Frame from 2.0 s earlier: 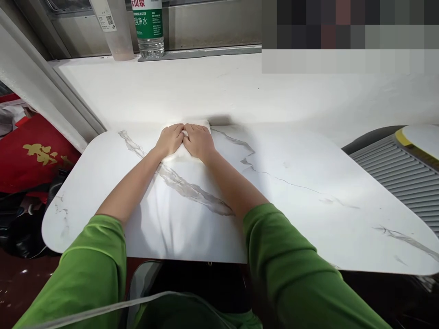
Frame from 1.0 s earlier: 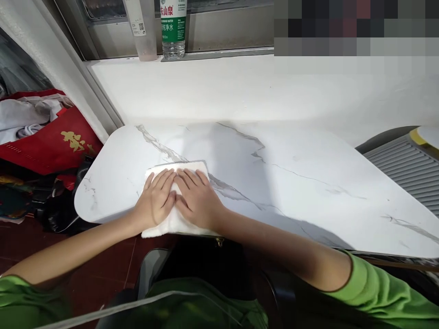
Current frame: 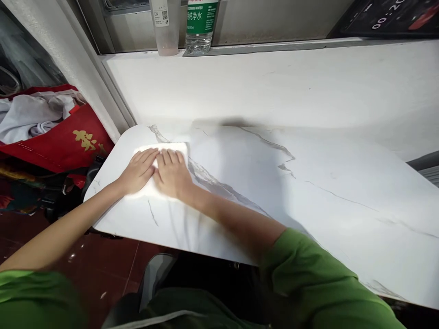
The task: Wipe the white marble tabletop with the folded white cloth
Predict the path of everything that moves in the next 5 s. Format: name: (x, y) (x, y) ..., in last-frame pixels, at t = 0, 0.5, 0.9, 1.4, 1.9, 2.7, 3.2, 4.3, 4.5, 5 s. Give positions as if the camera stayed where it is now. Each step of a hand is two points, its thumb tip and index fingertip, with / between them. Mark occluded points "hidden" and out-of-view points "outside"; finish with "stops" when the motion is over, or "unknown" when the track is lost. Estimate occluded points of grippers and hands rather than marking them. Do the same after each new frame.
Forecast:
folded white cloth: (159, 169) (122, 186) (150, 142) (161, 158) (173, 209) (200, 143) (245, 222) (272, 187) (326, 239) (423, 216)
left hand: (152, 166)/(160, 153) (116, 180)/(126, 166) (146, 138)/(153, 131) (157, 155)/(162, 143) (169, 203)/(173, 183) (196, 141)/(200, 130) (247, 220)/(247, 193) (276, 182)/(275, 163) (342, 241)/(330, 206) (420, 214)/(411, 187)
right hand: (155, 170)/(158, 155) (115, 185)/(121, 170) (147, 139)/(149, 132) (161, 156)/(161, 147) (172, 208)/(169, 188) (205, 140)/(198, 136) (254, 221)/(238, 201) (285, 184)/(269, 167) (348, 242)/(321, 211) (430, 217)/(395, 192)

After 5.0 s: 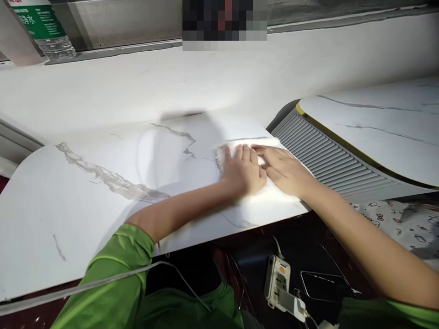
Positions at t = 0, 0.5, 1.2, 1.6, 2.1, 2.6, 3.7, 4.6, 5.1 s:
folded white cloth: (259, 166) (213, 126) (210, 201) (195, 160) (178, 136) (164, 214) (133, 151) (103, 178) (106, 157)
left hand: (256, 166)/(252, 149) (213, 118)/(212, 110) (213, 197)/(211, 174) (193, 156)/(194, 142) (173, 130)/(178, 122) (162, 209)/(166, 186) (127, 150)/(133, 139) (98, 178)/(104, 162) (99, 158)/(106, 145)
right hand: (261, 166)/(246, 154) (219, 120)/(210, 115) (216, 197)/(206, 180) (197, 157)/(190, 147) (179, 131)/(174, 126) (166, 209)/(161, 190) (132, 149)/(130, 142) (101, 177)/(99, 167) (103, 157)/(102, 150)

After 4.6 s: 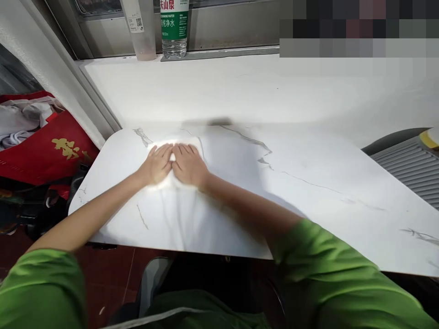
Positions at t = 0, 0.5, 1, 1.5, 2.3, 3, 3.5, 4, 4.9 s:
folded white cloth: (173, 163) (175, 144) (115, 204) (125, 158) (158, 206) (189, 140) (205, 176) (235, 198) (267, 191)
left hand: (170, 162)/(175, 148) (171, 143)/(177, 133) (110, 202)/(120, 181) (123, 156)/(128, 146) (155, 200)/(159, 179) (185, 137)/(188, 129) (205, 174)/(206, 159) (239, 195)/(240, 175) (274, 189)/(270, 168)
right hand: (175, 161)/(172, 151) (176, 143)/(173, 137) (108, 205)/(113, 185) (124, 157)/(124, 147) (157, 202)/(153, 185) (192, 138)/(186, 133) (210, 174)/(201, 162) (244, 195)/(231, 181) (280, 189)/(265, 172)

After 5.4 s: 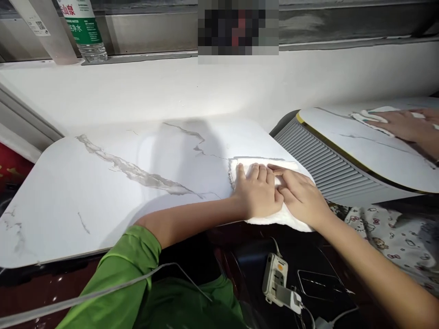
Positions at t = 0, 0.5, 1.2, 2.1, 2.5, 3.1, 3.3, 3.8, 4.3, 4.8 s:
folded white cloth: (272, 191) (239, 139) (224, 149) (203, 139) (199, 131) (188, 201) (186, 198) (177, 136) (178, 148) (160, 211)
left hand: (275, 187)/(269, 169) (240, 134)/(240, 125) (227, 144)/(225, 134) (203, 134)/(203, 125) (200, 127)/(200, 119) (188, 196)/(191, 177) (183, 192)/(187, 174) (174, 130)/(177, 123) (175, 145)/(177, 135) (158, 206)/(162, 185)
right hand: (278, 185)/(266, 176) (244, 133)/(235, 127) (229, 144)/(223, 134) (206, 132)/(200, 127) (203, 125)/(198, 120) (192, 194)/(188, 175) (188, 189)/(183, 172) (179, 129)/(175, 126) (180, 143)/(176, 135) (163, 204)/(159, 184)

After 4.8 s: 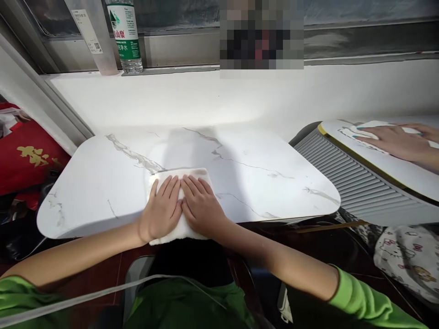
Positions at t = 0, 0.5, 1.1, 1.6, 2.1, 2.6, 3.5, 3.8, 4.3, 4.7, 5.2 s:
folded white cloth: (180, 205) (177, 150) (173, 155) (159, 203) (152, 149) (144, 161) (97, 169) (120, 149) (128, 179) (147, 199) (168, 141)
left hand: (180, 199)/(183, 182) (176, 146)/(178, 138) (171, 153)/(173, 143) (155, 201)/(160, 182) (147, 146)/(153, 138) (142, 159)/(145, 148) (93, 164)/(99, 156) (114, 145)/(119, 139) (125, 179)/(128, 165) (144, 196)/(146, 179) (165, 139)/(167, 132)
right hand: (184, 199)/(180, 180) (180, 146)/(175, 139) (175, 152)/(173, 143) (159, 200)/(157, 181) (152, 145)/(150, 140) (144, 158)/(144, 148) (94, 167)/(97, 159) (116, 143)/(117, 141) (129, 177)/(127, 166) (147, 195)/(144, 179) (170, 136)/(165, 135)

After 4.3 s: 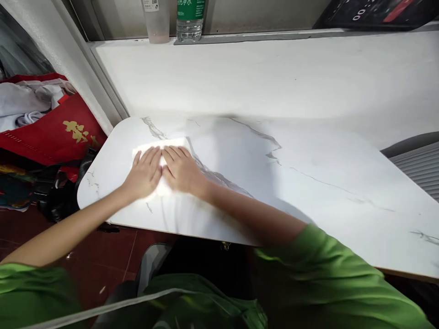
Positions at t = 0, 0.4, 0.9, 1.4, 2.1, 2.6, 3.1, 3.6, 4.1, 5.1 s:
folded white cloth: (162, 167) (182, 195) (209, 129) (233, 166) (283, 185) (269, 133) (325, 184) (393, 205) (337, 136) (309, 207)
left hand: (160, 167)/(163, 152) (181, 191)/(183, 171) (207, 126)/(210, 117) (234, 162)/(235, 146) (292, 183)/(289, 162) (272, 126)/(274, 118) (339, 182)/(331, 162) (409, 201)/(399, 177) (345, 130)/(346, 120) (319, 207)/(316, 181)
right hand: (165, 166)/(162, 153) (183, 191)/(180, 170) (214, 124)/(206, 121) (242, 158)/(232, 149) (298, 180)/(286, 165) (278, 125)/(269, 121) (341, 180)/(326, 165) (409, 198)/(387, 180) (351, 129)/(340, 121) (324, 206)/(312, 183)

